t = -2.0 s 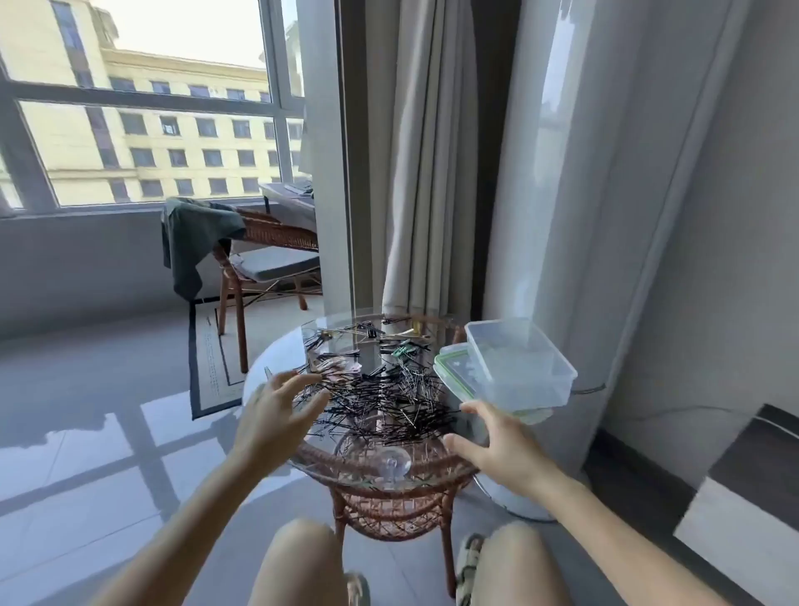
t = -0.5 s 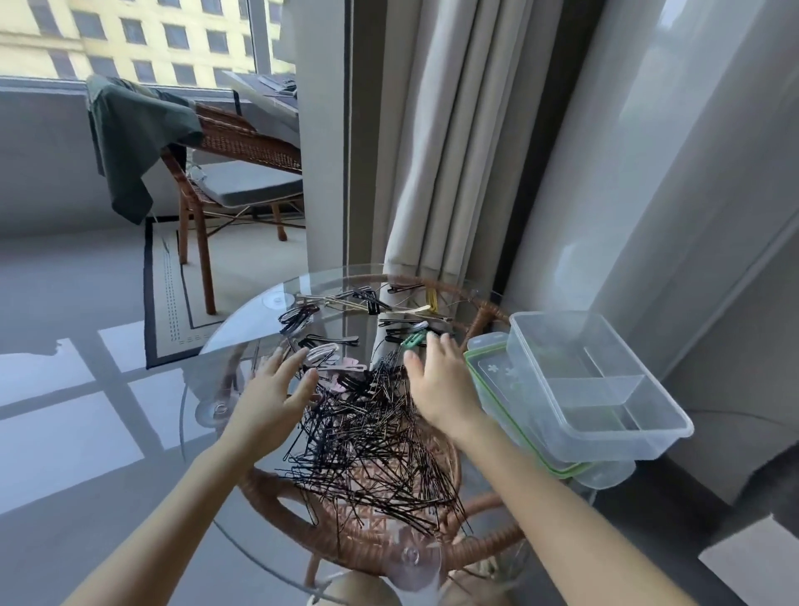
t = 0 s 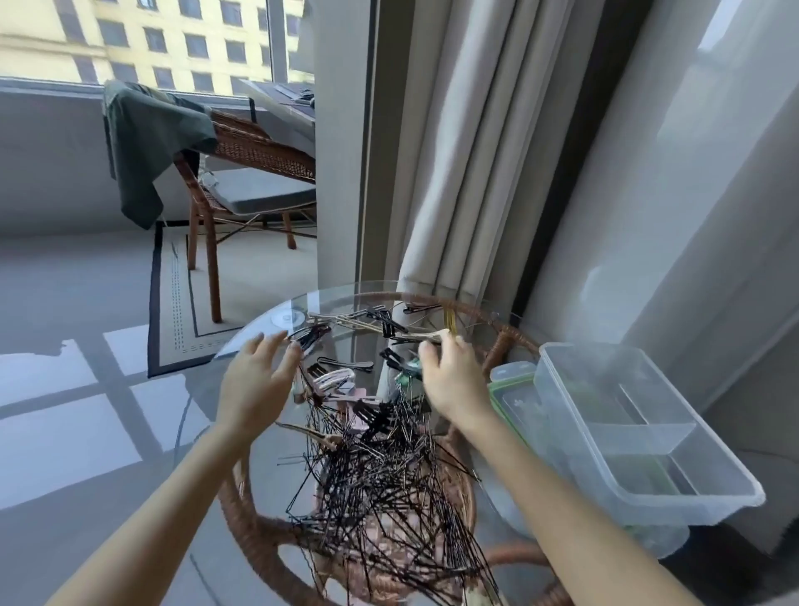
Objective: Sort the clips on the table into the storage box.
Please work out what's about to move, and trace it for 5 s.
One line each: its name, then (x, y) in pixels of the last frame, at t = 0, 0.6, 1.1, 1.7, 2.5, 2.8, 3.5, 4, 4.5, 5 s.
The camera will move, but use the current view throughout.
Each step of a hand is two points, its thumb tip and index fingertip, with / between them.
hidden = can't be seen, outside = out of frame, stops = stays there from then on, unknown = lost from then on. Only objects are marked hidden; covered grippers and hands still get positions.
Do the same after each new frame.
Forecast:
pink hair clip: (357, 415) (357, 415) (354, 433) (364, 438) stops
black slotted hair clip: hidden hidden hidden hidden hidden hidden (316, 393) (325, 367) (607, 351) (584, 409)
bunch of black and gold clips: hidden hidden hidden hidden hidden hidden (358, 375) (398, 303) (644, 363) (615, 408)
left hand: (298, 345)/(287, 331) (357, 302)/(357, 300) (354, 328)/(368, 351) (363, 433)/(348, 374) (379, 443)/(353, 390) (342, 391)/(329, 353) (324, 387)/(330, 366) (332, 340)/(329, 321) (593, 323)/(588, 316) (536, 323)/(543, 322)
right hand: (423, 341)/(434, 343) (380, 306)/(378, 302) (380, 349)/(366, 362) (410, 404)/(416, 360) (420, 445)/(433, 369) (356, 377)/(382, 332) (352, 388)/(343, 361) (398, 316)/(396, 300) (629, 351)/(627, 343) (657, 351)/(634, 343)

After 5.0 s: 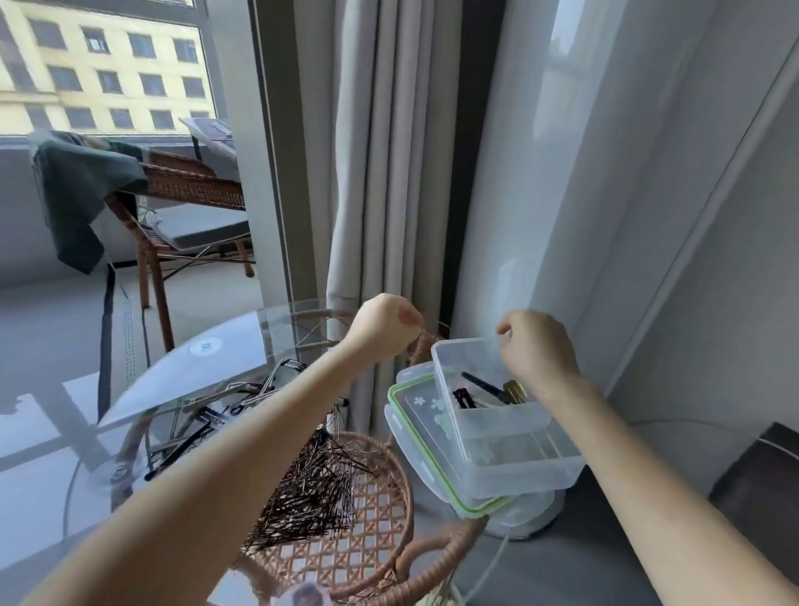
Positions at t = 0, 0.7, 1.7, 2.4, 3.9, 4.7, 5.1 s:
bunch of black and beige clips: hidden (229, 403) (343, 320) (474, 384) hidden hidden hidden
black and silver hair clip: hidden (266, 390) (451, 316) (491, 394) hidden hidden hidden
bunch of long dark and beige clips: (203, 461) (203, 461) (203, 461) (203, 461) (185, 465) (371, 348) (452, 350)
long black hair clip: hidden hidden hidden hidden (282, 367) (466, 353) (531, 381)
left hand: (413, 325)/(422, 323) (230, 412)/(227, 388) (332, 313)/(331, 300) (458, 360)/(475, 362) (203, 445)/(191, 446) (381, 344)/(377, 349) (464, 344)/(460, 348)
right hand: (517, 338)/(504, 333) (257, 409)/(263, 371) (460, 328)/(464, 331) (530, 347)/(512, 344) (293, 389)/(288, 385) (456, 346)/(449, 334) (523, 364)/(501, 353)

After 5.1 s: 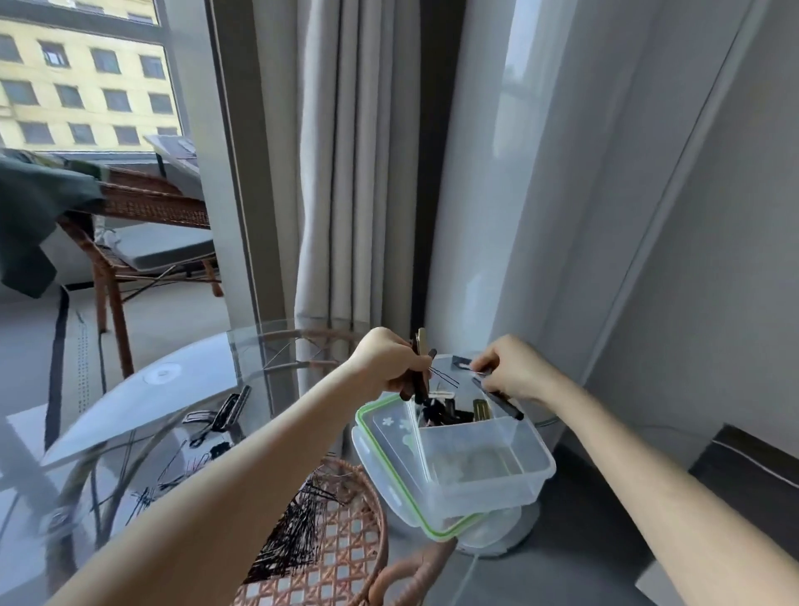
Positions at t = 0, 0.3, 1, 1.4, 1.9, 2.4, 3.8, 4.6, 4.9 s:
green hair clip: (278, 444) (278, 444) (278, 444) (278, 444) (278, 444) (278, 444) (278, 444) (260, 445) (277, 424)
bunch of long dark and beige clips: (419, 369) (418, 370) (435, 384) (438, 399) hidden hidden hidden hidden hidden
bunch of brown hair clips: (227, 410) (227, 410) (227, 410) (227, 410) (227, 410) (213, 418) (433, 398) stops
left hand: (430, 363)/(426, 367) (429, 366)/(425, 372) (445, 384)/(440, 376) (447, 367)/(439, 370) (238, 376)/(245, 372) (213, 436)/(212, 405) (370, 367)/(379, 357) (234, 463)/(233, 451) (229, 429)/(231, 428)
right hand: (488, 380)/(468, 370) (483, 383)/(468, 339) (468, 385)/(475, 409) (491, 435)/(510, 459) (322, 398)/(327, 389) (232, 424)/(209, 408) (443, 361)/(437, 363) (257, 461)/(271, 449) (271, 442)/(285, 429)

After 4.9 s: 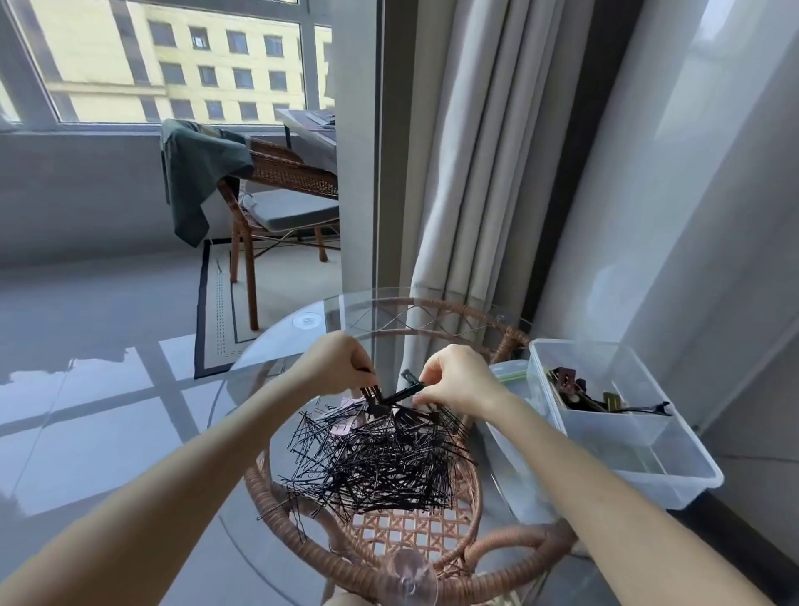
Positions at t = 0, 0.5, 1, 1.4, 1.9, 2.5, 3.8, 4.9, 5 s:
green hair clip: (413, 380) (511, 348) (558, 385) (584, 377) (612, 369) (608, 400) stops
wide black hair clip: (376, 401) (438, 340) (521, 367) (606, 336) (588, 391) hidden hidden hidden hidden
small metallic hair clip: hidden hidden hidden hidden hidden hidden (366, 370) (361, 370) (364, 347)
bunch of black hair clips: hidden hidden hidden hidden hidden hidden (460, 374) (444, 366) (455, 358)
left hand: (377, 376)/(376, 375) (426, 323)/(426, 329) (541, 355)/(542, 358) (603, 324)/(599, 326) (604, 352)/(605, 345) (558, 321)/(560, 329) (350, 375)/(352, 374) (361, 368)/(349, 387) (364, 347)/(351, 371)
right hand: (409, 394)/(420, 385) (499, 362)/(510, 364) (537, 378)/(532, 376) (631, 362)/(621, 352) (640, 362)/(631, 335) (632, 362)/(631, 370) (468, 386)/(474, 390) (436, 358)/(450, 374) (451, 348)/(465, 369)

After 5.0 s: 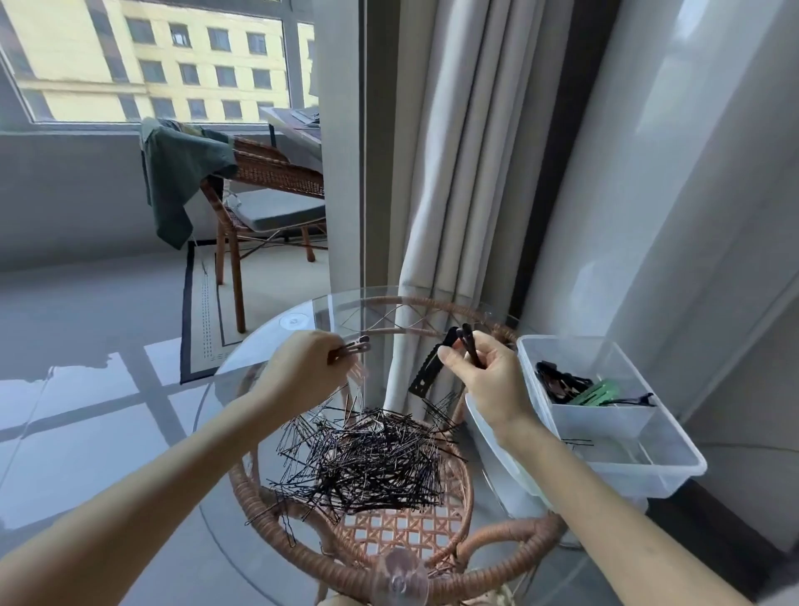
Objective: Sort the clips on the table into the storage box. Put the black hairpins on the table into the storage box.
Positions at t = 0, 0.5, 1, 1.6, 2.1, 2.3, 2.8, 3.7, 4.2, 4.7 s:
pile of black hairpins: (365, 462) (365, 462) (365, 462) (365, 462) (366, 455) (371, 464) (371, 458) (373, 455) (382, 469) (382, 469)
pink hair clip: hidden (561, 343) (571, 387) stops
long black hair clip: (632, 401) (632, 400) (633, 400) (596, 360) hidden hidden hidden hidden hidden hidden
small metallic hair clip: (352, 347) (552, 300) hidden hidden hidden hidden hidden hidden hidden hidden
bunch of black hair clips: (443, 356) (595, 339) (579, 377) hidden hidden hidden hidden hidden hidden hidden
bunch of black hairpins: hidden hidden hidden hidden hidden hidden hidden (404, 449) (420, 426) (447, 400)
bunch of black hairpins: hidden hidden hidden hidden hidden hidden hidden (336, 456) (343, 447) (347, 418)
left hand: (352, 347)/(339, 372) (542, 317)/(546, 336) (530, 332)/(560, 341) (416, 343)/(434, 345) (326, 422)/(314, 398) (359, 410)/(357, 391) (379, 516)/(355, 424) (355, 477)/(352, 423) (347, 458)/(344, 448) (339, 426)/(337, 422)
right hand: (439, 346)/(453, 366) (597, 325)/(606, 347) (630, 381)/(646, 389) (613, 339)/(635, 361) (402, 420)/(428, 386) (382, 410)/(385, 396) (386, 549)/(423, 430) (403, 449)/(396, 435) (433, 415)/(426, 404) (473, 383)/(468, 370)

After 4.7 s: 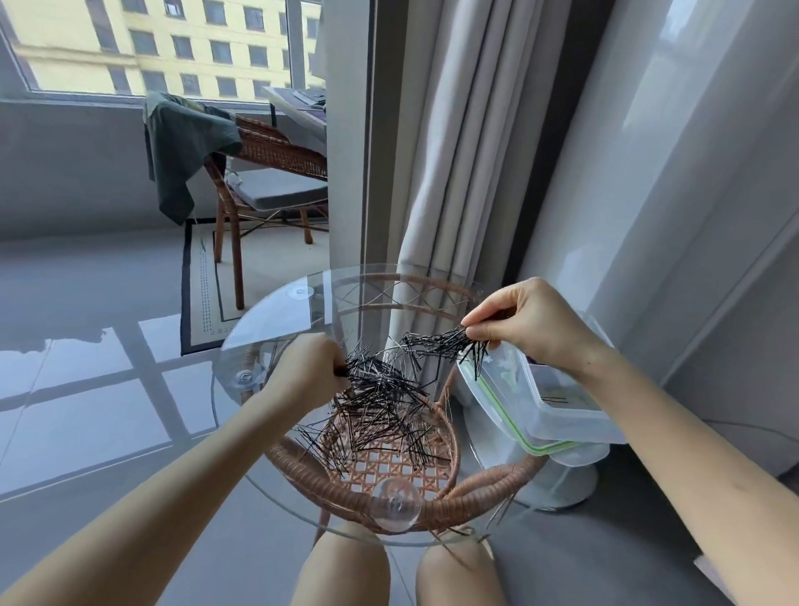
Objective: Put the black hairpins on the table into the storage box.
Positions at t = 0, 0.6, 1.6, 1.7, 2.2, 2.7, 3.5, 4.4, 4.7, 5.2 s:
pile of black hairpins: (372, 412) (372, 412) (372, 412) (372, 412) (372, 412) (372, 412) (372, 412) (385, 409) (385, 422) (374, 417)
bunch of black hairpins: (443, 345) (582, 359) (561, 396) stops
bunch of black hairpins: (353, 369) (404, 343) (422, 354) (422, 352) (444, 339) (591, 352) (566, 399) stops
left hand: (345, 377)/(344, 374) (401, 352)/(400, 352) (422, 361)/(416, 361) (421, 359)/(417, 359) (445, 349)/(440, 346) (594, 364)/(577, 358) (367, 352)/(362, 341) (389, 338)/(394, 337) (385, 373)/(400, 379) (368, 448)/(353, 391)
right hand: (465, 337)/(462, 325) (614, 355)/(610, 345) (568, 396)/(557, 391) (562, 365)/(566, 374) (553, 367)/(561, 376) (675, 357)/(661, 365) (461, 446)/(472, 400) (409, 336)/(411, 328) (402, 372)/(391, 366) (382, 428)/(380, 383)

